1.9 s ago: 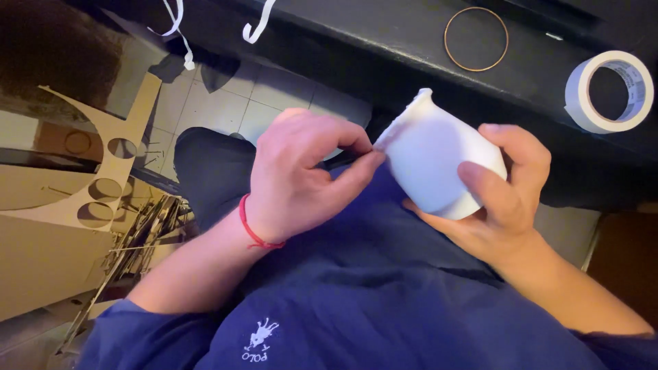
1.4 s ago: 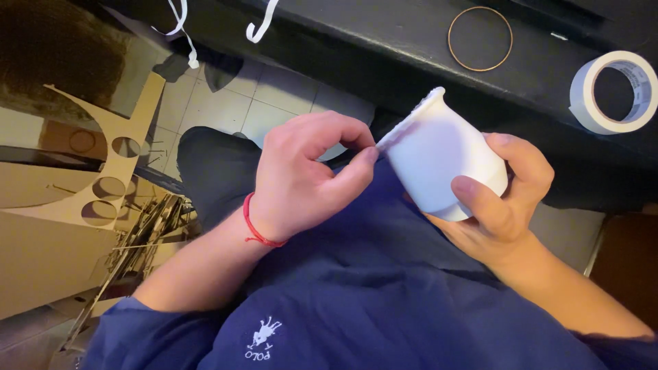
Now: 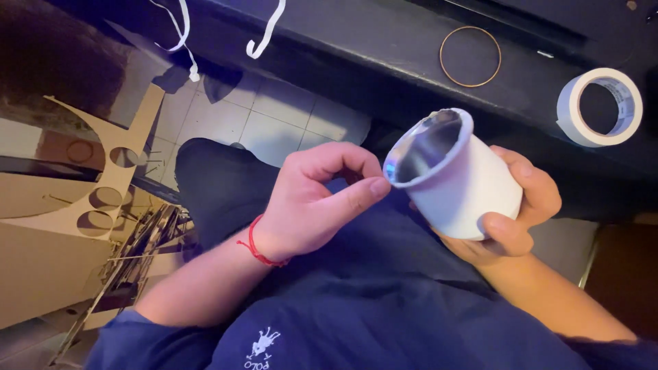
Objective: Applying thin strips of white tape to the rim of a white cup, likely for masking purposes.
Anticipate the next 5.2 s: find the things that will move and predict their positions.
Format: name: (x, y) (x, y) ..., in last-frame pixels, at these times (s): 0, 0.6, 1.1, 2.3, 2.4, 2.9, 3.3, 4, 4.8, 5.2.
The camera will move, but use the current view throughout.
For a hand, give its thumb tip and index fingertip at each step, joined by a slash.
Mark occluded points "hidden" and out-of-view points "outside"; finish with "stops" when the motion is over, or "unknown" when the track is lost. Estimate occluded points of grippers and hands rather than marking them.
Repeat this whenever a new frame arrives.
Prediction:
white steel cup with butterfly logo: (459, 177) (518, 142) (528, 130) (448, 198) (433, 207) (414, 207) (410, 181) (420, 169) (421, 174) (419, 175)
thin white tape strip: (432, 173) (425, 152) (419, 137) (356, 158) (343, 150) (323, 127) (243, 149) (316, 62) (308, 72) (315, 50)
left hand: (386, 183)/(375, 188) (368, 188)/(362, 186) (327, 159)/(324, 159) (355, 192)/(359, 213) (366, 165)/(362, 196) (313, 104)/(332, 134) (265, 124)/(306, 151) (317, 37)/(322, 90) (313, 49)/(309, 82) (315, 30)/(316, 86)
right hand: (448, 181)/(487, 217) (490, 212)/(579, 150) (592, 161)/(505, 107) (468, 250)/(496, 161) (440, 253)/(476, 187) (428, 242)/(423, 166) (418, 211)/(422, 144) (429, 197)/(436, 136) (430, 204)/(437, 141) (428, 206)/(433, 142)

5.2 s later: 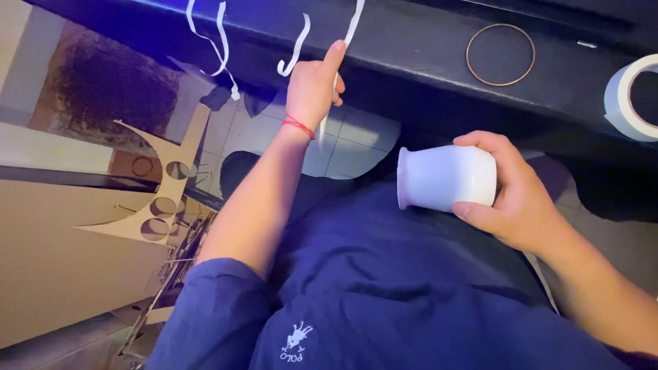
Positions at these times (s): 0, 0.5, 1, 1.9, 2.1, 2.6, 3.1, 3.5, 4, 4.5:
white steel cup with butterfly logo: (447, 178) (447, 175) (454, 175) (446, 175) (443, 174) (447, 178) (448, 180) (455, 171) (475, 174) (519, 149)
thin white tape strip: (339, 64) (330, 81) stops
thin white tape strip: hidden hidden hidden (406, 150) (407, 153) (418, 165) (426, 182) (417, 186) (413, 194) (427, 148)
left hand: (340, 44)/(343, 96) (326, 28)/(355, 78) (367, 188)/(374, 167) (375, 180)/(372, 189) (372, 180)/(365, 188) (379, 186)/(375, 195) (380, 194)/(376, 203) (380, 195)/(378, 206) (389, 226)/(382, 178) (383, 199)/(373, 201)
right hand: (458, 209)/(461, 144) (458, 206)/(465, 141) (459, 220)/(484, 144) (428, 211)/(464, 189) (427, 213)/(470, 194) (424, 219)/(486, 198) (424, 224)/(496, 205) (430, 222)/(510, 196) (440, 214)/(530, 210) (490, 211)/(581, 166)

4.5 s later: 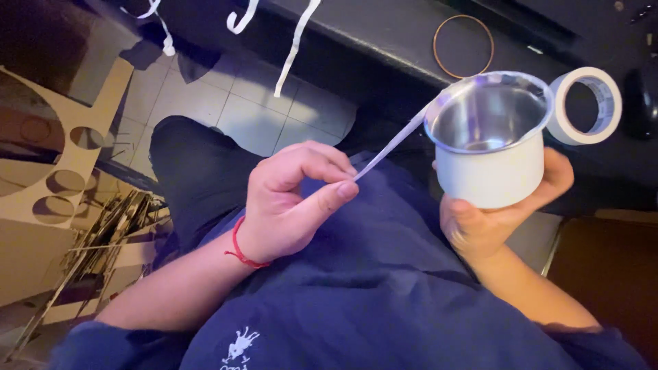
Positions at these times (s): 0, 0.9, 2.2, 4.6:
white steel cup with butterfly logo: (488, 142) (489, 143) (481, 124) outside
thin white tape strip: (403, 134) (364, 138) (253, 133) hidden
left hand: (356, 186)/(344, 188) (273, 137)/(270, 139) (230, 134)/(232, 136) unknown
right hand: (457, 203)/(541, 162) (537, 147)/(468, 121) (529, 129)/(435, 130) outside

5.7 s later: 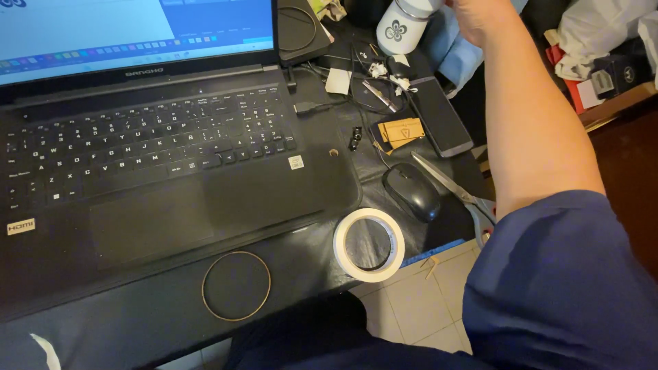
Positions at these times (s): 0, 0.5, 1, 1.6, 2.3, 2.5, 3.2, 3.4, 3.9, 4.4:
thin white tape strip: hidden hidden (194, 338) outside outside outside outside outside outside outside
left hand: (187, 334)/(184, 326) (190, 304)/(188, 297) (176, 363)/(169, 347) outside outside outside outside outside outside outside

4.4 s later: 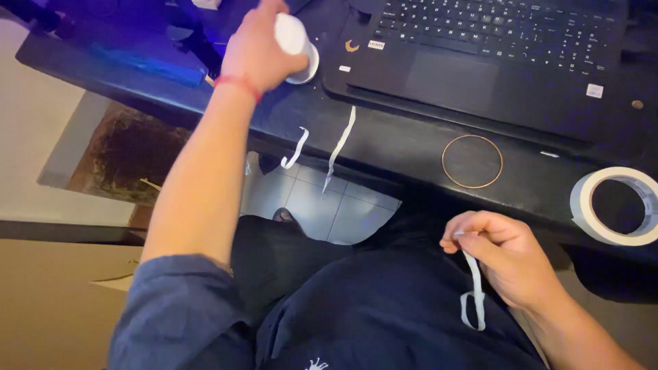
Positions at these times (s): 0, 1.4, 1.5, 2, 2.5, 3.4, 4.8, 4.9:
plain white steel cup: (296, 47) (407, 276) (411, 275) (425, 266) (434, 270) (438, 274) (429, 275) (430, 274)
thin white tape strip: (477, 288) (612, 307) (428, 317) (392, 294) (397, 290) (400, 291) (395, 292) (393, 292)
left hand: (302, 61)/(285, 14) (361, 313)/(371, 234) (366, 318)/(371, 238) (377, 310)/(369, 236) (374, 301)/(385, 247) (370, 284)/(392, 251) (373, 291)/(393, 233) (367, 280)/(387, 229)
right hand: (459, 237)/(460, 247) outside (449, 315)/(452, 339) (397, 294)/(407, 316) (396, 287)/(419, 309) (411, 294)/(427, 310) (395, 297)/(416, 319) (397, 298)/(417, 321)

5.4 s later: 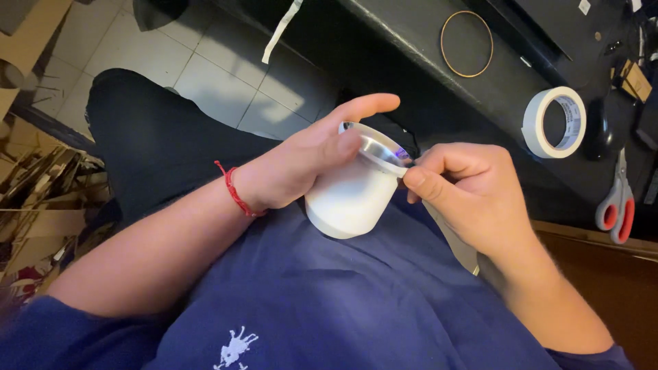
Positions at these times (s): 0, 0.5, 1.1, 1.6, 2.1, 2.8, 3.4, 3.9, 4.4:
plain white steel cup: (355, 183) (352, 193) (347, 185) (349, 194) (352, 179) (357, 185) (346, 210) (360, 235) (347, 214)
thin white tape strip: (391, 169) (393, 173) (394, 170) (387, 187) (392, 179) (387, 187) (371, 202) (397, 229) (376, 232)
left hand: (366, 141)/(396, 104) (355, 149)/(397, 140) (359, 142)/(382, 92) (351, 150)/(402, 108) (374, 173)/(377, 79) (363, 176)/(394, 91) (328, 173)/(412, 112) (357, 249)/(382, 196) (342, 226)/(364, 222)
right hand: (402, 175)/(412, 197) (411, 174)/(416, 175) (413, 176)/(404, 143) (404, 190)/(395, 172) (411, 186)/(409, 142) (412, 183)/(414, 121) (436, 221)/(438, 208) (412, 237)/(387, 220) (422, 245)/(379, 207)

